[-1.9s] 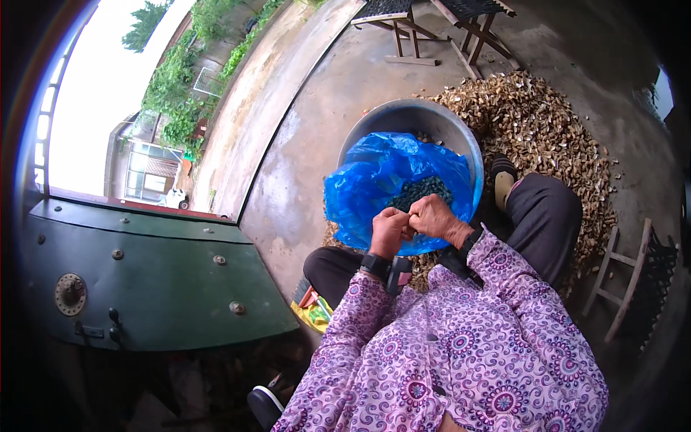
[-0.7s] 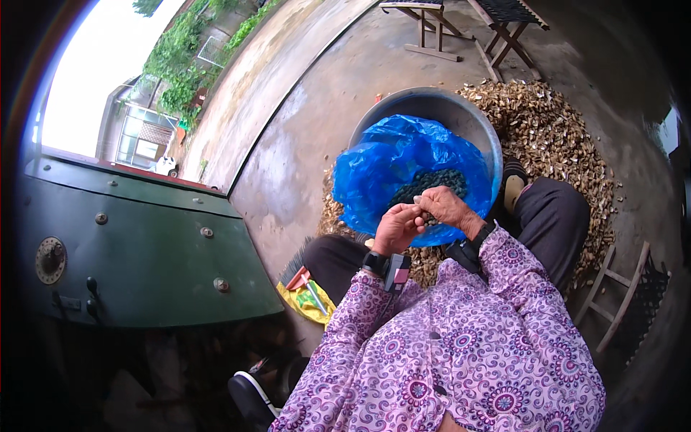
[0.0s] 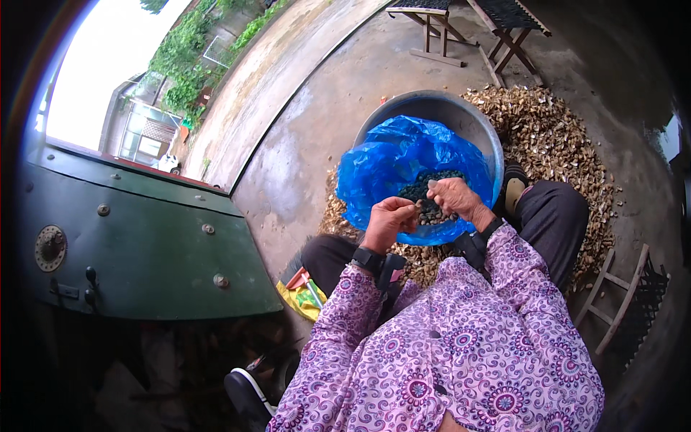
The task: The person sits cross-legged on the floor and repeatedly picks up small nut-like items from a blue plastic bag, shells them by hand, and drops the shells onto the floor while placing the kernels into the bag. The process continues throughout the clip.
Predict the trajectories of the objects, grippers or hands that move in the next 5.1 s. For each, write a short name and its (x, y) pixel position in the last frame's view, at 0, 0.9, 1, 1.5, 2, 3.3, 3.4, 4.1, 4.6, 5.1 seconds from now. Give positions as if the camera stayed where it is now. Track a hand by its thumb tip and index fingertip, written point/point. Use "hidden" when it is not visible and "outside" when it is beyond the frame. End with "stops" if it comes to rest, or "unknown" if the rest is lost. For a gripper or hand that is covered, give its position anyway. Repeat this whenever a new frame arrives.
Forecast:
peanut pod: hidden hidden hidden hidden hidden (439, 178) (434, 181) (420, 173) (423, 177) (420, 181)
left hand: (412, 204)/(413, 205) (410, 245)/(414, 237) (409, 233)/(412, 224) (397, 206)/(398, 201) (391, 201)/(393, 198) (433, 177)/(435, 185) (433, 181)/(432, 186) (412, 170)/(417, 171) (418, 178)/(420, 174) (421, 184)/(421, 182)
right hand: (430, 180)/(431, 196) (438, 210)/(440, 209) (447, 198)/(448, 196) (455, 194)/(456, 186) (435, 184)/(438, 182) (438, 195)/(446, 181) (433, 195)/(442, 182) (424, 178)/(422, 173) (428, 180)/(425, 176) (426, 183)/(423, 181)

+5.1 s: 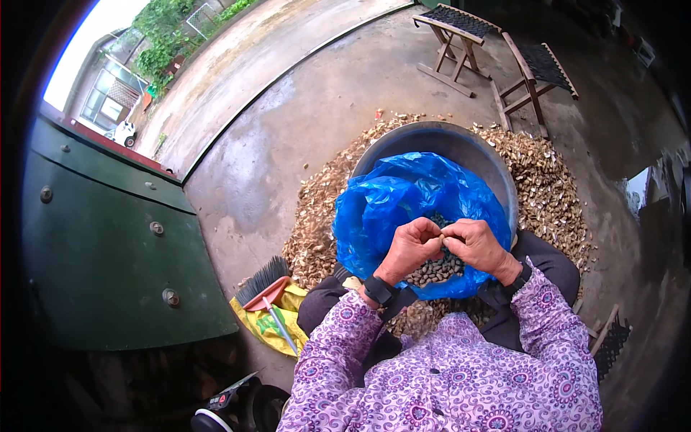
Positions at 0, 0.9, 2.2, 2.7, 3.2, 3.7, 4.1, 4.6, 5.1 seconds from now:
peanut pod: hidden hidden hidden (418, 237) (426, 237) (429, 243) (435, 238) (434, 232) (435, 239)
left hand: (443, 239)/(442, 236) (430, 236)/(427, 237) (399, 244)/(403, 242) (417, 236)/(417, 234) (424, 238)/(425, 237) (428, 245)/(428, 245) (433, 240)/(432, 241) (435, 228)/(432, 234) (433, 235)/(431, 237)
right hand: (448, 239)/(444, 235) (444, 233)/(439, 237) (410, 236)/(410, 235) (423, 239)/(417, 239) (431, 243)/(427, 245) (433, 248)/(433, 250) (439, 243)/(441, 245) (440, 233)/(436, 236) (440, 242)/(438, 245)

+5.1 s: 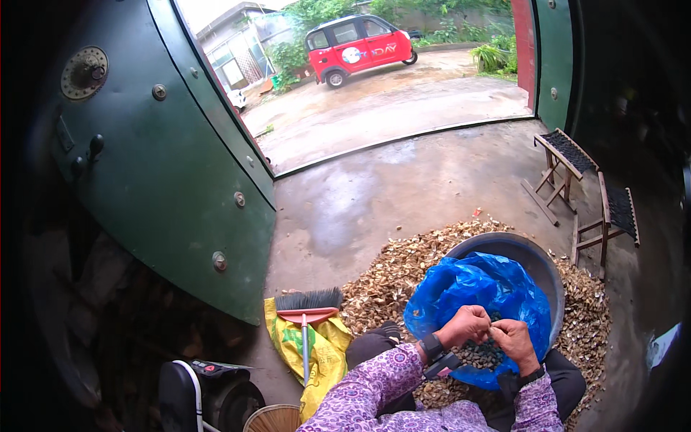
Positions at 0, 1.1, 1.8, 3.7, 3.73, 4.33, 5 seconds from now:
peanut pod: (490, 326) (469, 298) hidden hidden hidden hidden hidden
left hand: (490, 323)/(488, 324) (468, 292)/(469, 294) (463, 300)/(465, 303) (477, 316)/(476, 318) (477, 317)/(477, 319) (483, 327)/(482, 327) (482, 332)/(482, 332)
right hand: (493, 329)/(490, 332) (469, 362)/(465, 356) (467, 330)/(466, 320) (496, 344)/(501, 342) (495, 343)/(500, 340) (486, 333)/(484, 329) (486, 336)/(482, 334)

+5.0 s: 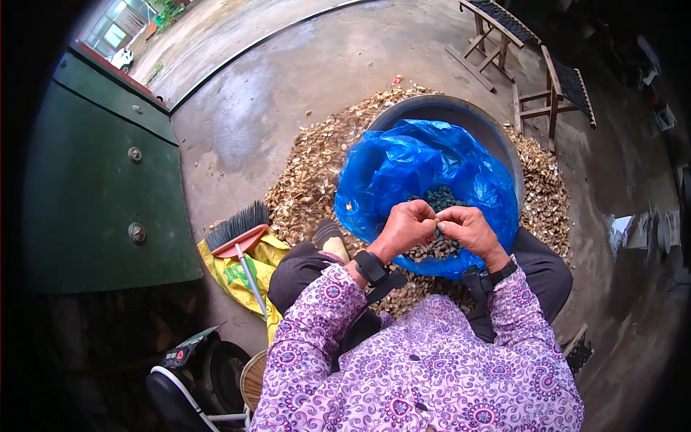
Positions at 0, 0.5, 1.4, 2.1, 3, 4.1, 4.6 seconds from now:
peanut pod: (436, 220) (436, 226) (451, 222) hidden hidden hidden hidden
left hand: (436, 222)/(435, 221) (436, 227)/(434, 229) (428, 225)/(433, 221) (411, 255)/(410, 246) (443, 210)/(445, 210) (444, 230)/(443, 227) (445, 217)/(441, 218)
right hand: (442, 226)/(436, 224) (441, 230)/(440, 228) (455, 222)/(449, 219) (430, 201)/(429, 195) (450, 219)/(453, 199) (450, 230)/(448, 228) (451, 220)/(445, 221)

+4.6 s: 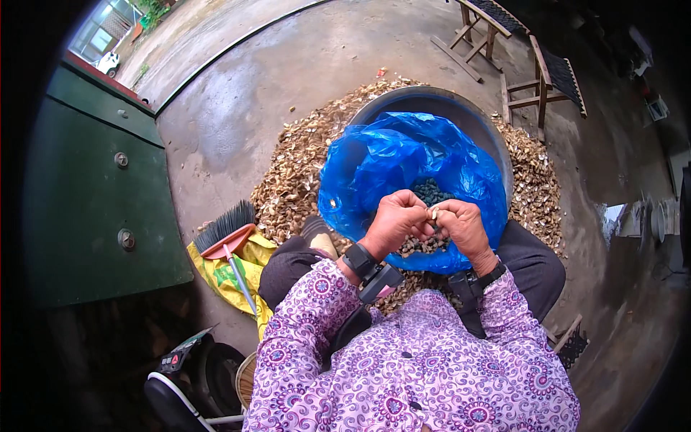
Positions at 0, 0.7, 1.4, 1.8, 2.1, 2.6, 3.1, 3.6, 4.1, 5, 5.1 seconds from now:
peanut pod: hidden hidden hidden hidden hidden hidden (431, 207) (441, 204) (444, 210) stops
left hand: (430, 211)/(426, 211) (400, 265)/(401, 256) (392, 199)/(392, 199) (414, 194)/(413, 194) (419, 190)/(419, 192) (409, 191)/(408, 191) (425, 198)/(420, 196) (441, 205)/(438, 207) (447, 213)/(442, 211) (441, 210)/(438, 210) (439, 210)/(437, 208)
right hand: (437, 213)/(431, 215) (425, 243)/(426, 236) (395, 209)/(394, 205) (422, 238)/(414, 230) (426, 228)/(422, 223) (409, 200)/(410, 200) (435, 212)/(430, 213) (448, 207)/(440, 202) (448, 212)/(444, 211) stops

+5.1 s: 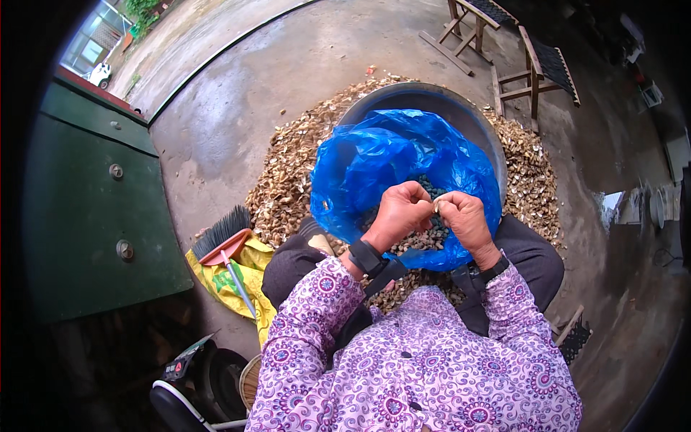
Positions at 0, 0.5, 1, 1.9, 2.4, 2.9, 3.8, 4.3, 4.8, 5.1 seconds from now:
peanut pod: hidden hidden hidden hidden (415, 205) (422, 200) (430, 215) (436, 204) (443, 200) (449, 197)
left hand: (432, 207)/(430, 206) (419, 196)/(416, 194) (400, 198)/(401, 195) (399, 218)/(392, 214) (416, 206)/(418, 211) (420, 201)/(417, 200) (432, 220)/(430, 215) (435, 206)/(432, 207) (440, 199)/(434, 199) (448, 200)/(439, 198)
right hand: (440, 206)/(436, 209) (444, 195)/(441, 199) (436, 205)/(434, 208) (402, 207)/(405, 203) (426, 207)/(418, 205) (427, 203)/(422, 198) (437, 216)/(431, 214) (440, 206)/(436, 202) (440, 196)/(439, 205) (448, 188)/(448, 200)

